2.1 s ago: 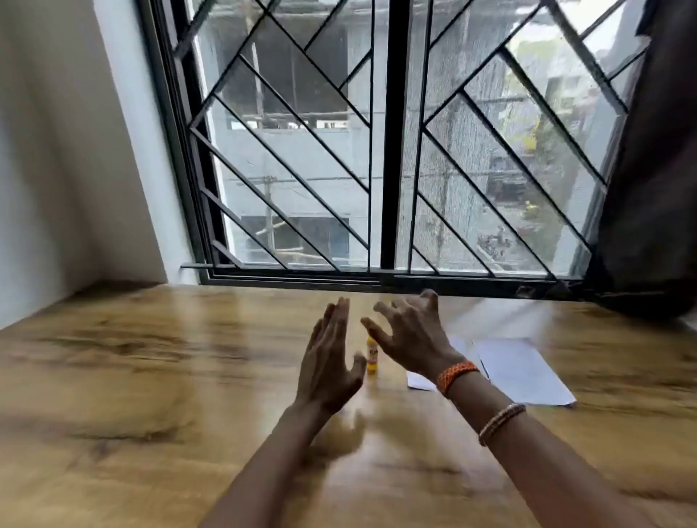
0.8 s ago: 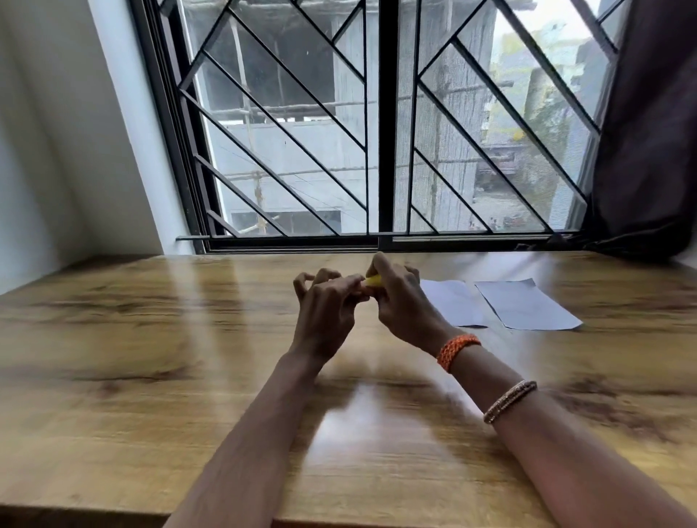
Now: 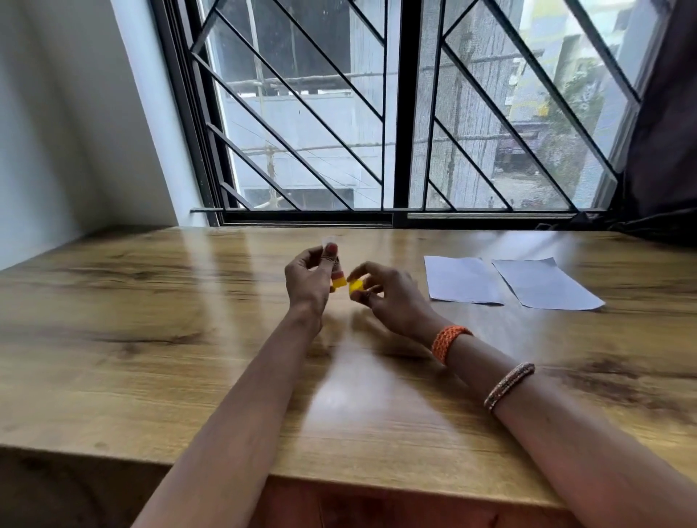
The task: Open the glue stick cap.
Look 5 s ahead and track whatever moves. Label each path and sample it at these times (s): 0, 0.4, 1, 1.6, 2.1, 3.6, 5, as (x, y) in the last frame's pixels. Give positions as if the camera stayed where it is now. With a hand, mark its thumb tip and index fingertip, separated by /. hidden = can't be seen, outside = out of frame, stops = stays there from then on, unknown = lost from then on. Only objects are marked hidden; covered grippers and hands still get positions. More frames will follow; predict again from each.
white glue stick with yellow base: (333, 270) (333, 262) (351, 244) (346, 240) (347, 243) (355, 241) (350, 237)
yellow glue stick cap: (356, 286) (355, 300) stops
left hand: (334, 242)/(336, 251) (330, 240)/(332, 252) (341, 234)/(347, 239) (336, 232)/(343, 230) (355, 241)/(353, 224) (363, 236)/(363, 238) (362, 236)/(362, 230)
right hand: (351, 292)/(346, 280) (345, 306)/(348, 287) (375, 255)/(374, 244) (360, 259)/(367, 248) (368, 242)/(353, 278) (371, 241)/(376, 244) (373, 238)/(370, 252)

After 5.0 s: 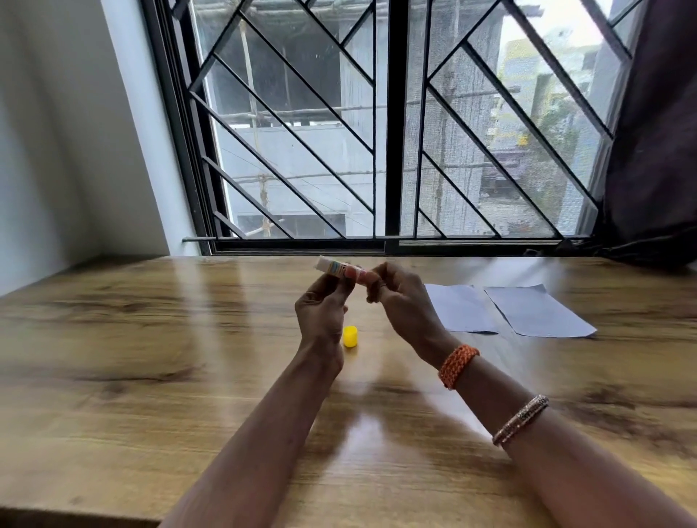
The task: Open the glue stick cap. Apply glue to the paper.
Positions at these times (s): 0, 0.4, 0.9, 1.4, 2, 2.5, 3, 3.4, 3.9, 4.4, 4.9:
white glue stick with yellow base: (344, 271) (343, 271) (347, 269) (343, 272) (339, 278) (342, 278) (343, 279) (340, 269) (456, 240) (482, 251) (484, 295)
white paper sheet: (460, 308) (460, 308) (460, 308) (460, 308) (460, 308) (460, 308) (460, 308) (460, 308) (460, 308) (454, 306) (459, 342)
left hand: (356, 270)/(356, 264) (351, 267)/(352, 266) (359, 268)/(368, 266) (354, 263)/(356, 273) (346, 265)/(352, 284) (351, 273)/(354, 276) (354, 271)/(364, 284) (349, 262)/(357, 273) (442, 284)/(428, 275) (450, 315)/(438, 293) (446, 368)/(463, 345)
right hand: (366, 271)/(364, 286) (355, 277)/(363, 273) (374, 259)/(362, 287) (364, 282)/(368, 282) (350, 289)/(359, 280) (370, 293)/(368, 278) (363, 272)/(373, 276) (355, 277)/(371, 279) (455, 243)/(452, 254) (475, 245)/(477, 249) (479, 298)/(480, 292)

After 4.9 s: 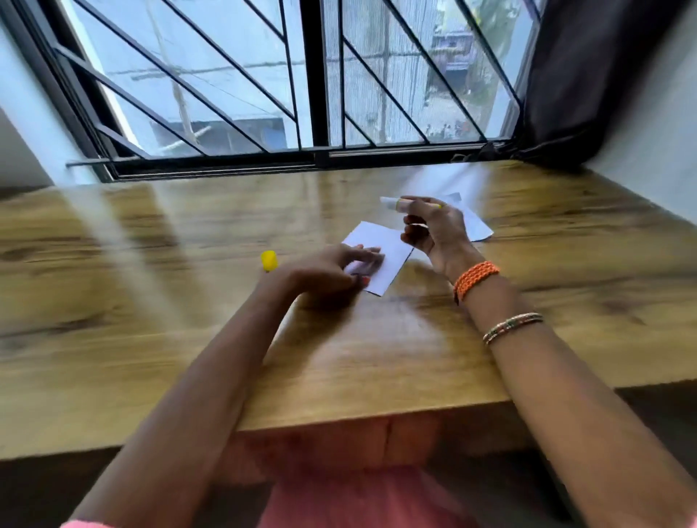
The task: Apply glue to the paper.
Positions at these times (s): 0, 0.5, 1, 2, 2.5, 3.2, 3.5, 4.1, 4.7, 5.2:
white glue stick with yellow base: (403, 205) (400, 215) (394, 191) (367, 230) (362, 235) (361, 234) (371, 237) (405, 234) (449, 233) (464, 232)
white paper sheet: (376, 256) (368, 251) (370, 240) (394, 286) (398, 280) stops
left hand: (365, 281)/(383, 256) (328, 256)/(311, 257) (325, 240)/(322, 235) (358, 292)/(358, 273) (355, 286)/(351, 265) (354, 286)/(355, 269) (354, 290)/(352, 270) (353, 288)/(350, 270) (345, 291)/(354, 258) (406, 270)/(413, 266)
right hand: (398, 208)/(399, 202) (389, 219)/(389, 210) (381, 194)/(378, 200) (356, 236)/(362, 238) (352, 242)/(361, 235) (350, 242)/(357, 232) (360, 244)/(367, 237) (395, 239)/(399, 235) (437, 239)/(442, 232) (452, 237)/(456, 229)

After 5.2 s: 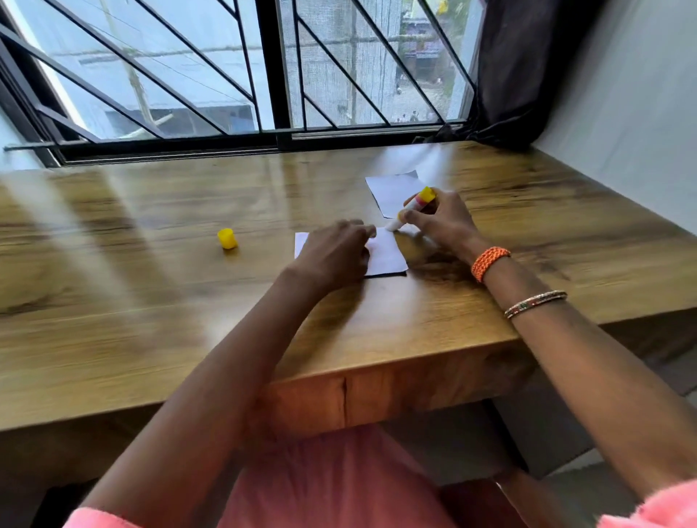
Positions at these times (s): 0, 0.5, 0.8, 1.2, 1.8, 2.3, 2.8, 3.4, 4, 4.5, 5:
white glue stick with yellow base: (411, 209) (414, 217) (421, 230) (432, 245) (439, 174) (417, 180) (403, 182) (365, 205) (365, 197) (367, 203) (371, 214)
white paper sheet: (359, 254) (359, 254) (359, 254) (359, 254) (367, 260) (363, 262) (326, 241) (330, 250) stops
left hand: (358, 242)/(366, 240) (372, 252)/(377, 233) (373, 251)/(378, 235) (373, 247)/(379, 232) (362, 243)/(360, 214) (359, 246)/(354, 237) (303, 223)/(283, 197) (303, 235)/(284, 224) (334, 237)/(336, 230) (331, 235)/(334, 223) (331, 235)/(341, 219)
right hand: (401, 214)/(404, 207) (403, 220)/(409, 216) (407, 234)/(412, 230) (419, 249)/(425, 245) (432, 172)/(431, 176) (412, 179)/(412, 179) (391, 179)/(399, 184) (348, 209)/(364, 208) (353, 198)/(369, 198) (356, 204)/(367, 203) (361, 217)/(369, 214)

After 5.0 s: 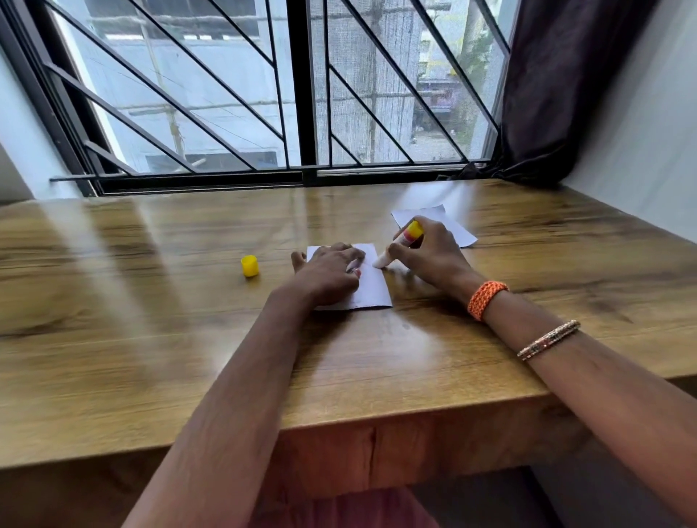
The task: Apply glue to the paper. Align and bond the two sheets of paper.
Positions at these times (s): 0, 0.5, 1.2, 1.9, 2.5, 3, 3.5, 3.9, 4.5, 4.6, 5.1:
white glue stick with yellow base: (399, 245) (410, 273) (429, 207) (367, 261) (316, 288) (343, 287) (380, 285) (410, 286) (347, 194) (336, 197) (303, 206)
left hand: (355, 266)/(365, 250) (366, 272)/(369, 253) (364, 281)/(375, 262) (329, 273)/(356, 271) (333, 282)/(339, 283) (344, 279)/(350, 280) (334, 272)/(352, 265) (337, 270)/(354, 265) (287, 243)/(316, 222) (281, 242)/(309, 220) (286, 227)/(303, 193)
right hand: (388, 248)/(397, 245) (394, 274)/(403, 265) (415, 193)/(416, 209) (364, 265)/(364, 266) (325, 290)/(324, 287) (347, 292)/(345, 287) (379, 288)/(380, 284) (405, 291)/(406, 287) (344, 193)/(340, 202) (334, 207)/(335, 205) (311, 211)/(342, 176)

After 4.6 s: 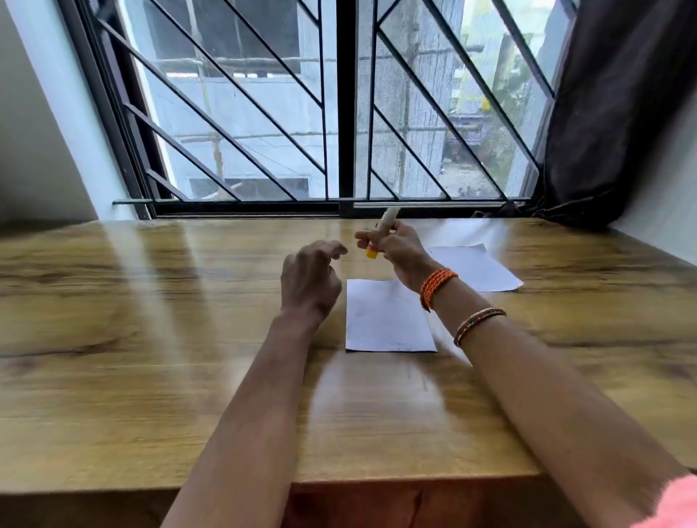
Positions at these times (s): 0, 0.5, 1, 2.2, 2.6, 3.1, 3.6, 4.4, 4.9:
white glue stick with yellow base: (381, 232) (343, 237) (358, 238) stops
white paper sheet: (388, 316) (388, 316) (388, 316) (388, 316) (388, 316) (388, 316) (388, 316) (388, 316) (396, 341)
white paper sheet: (477, 268) (477, 268) (466, 259) (412, 282) (390, 288) (389, 297) (387, 302) (390, 304) (397, 297)
left hand: (316, 268)/(344, 247) (322, 253)/(339, 221) (381, 275)/(405, 243) (366, 253)/(362, 266) (346, 260)/(343, 264) (348, 268)/(343, 271) (346, 272)/(341, 275) (355, 279)/(335, 282) (359, 268)/(343, 276)
right hand: (368, 236)/(370, 234) (344, 238)/(375, 204) (480, 235)/(484, 239) (428, 233)/(433, 236) (408, 236)/(412, 238) (408, 249)/(411, 251) (399, 264)/(407, 248) (401, 266)/(408, 248) (407, 251)/(415, 237)

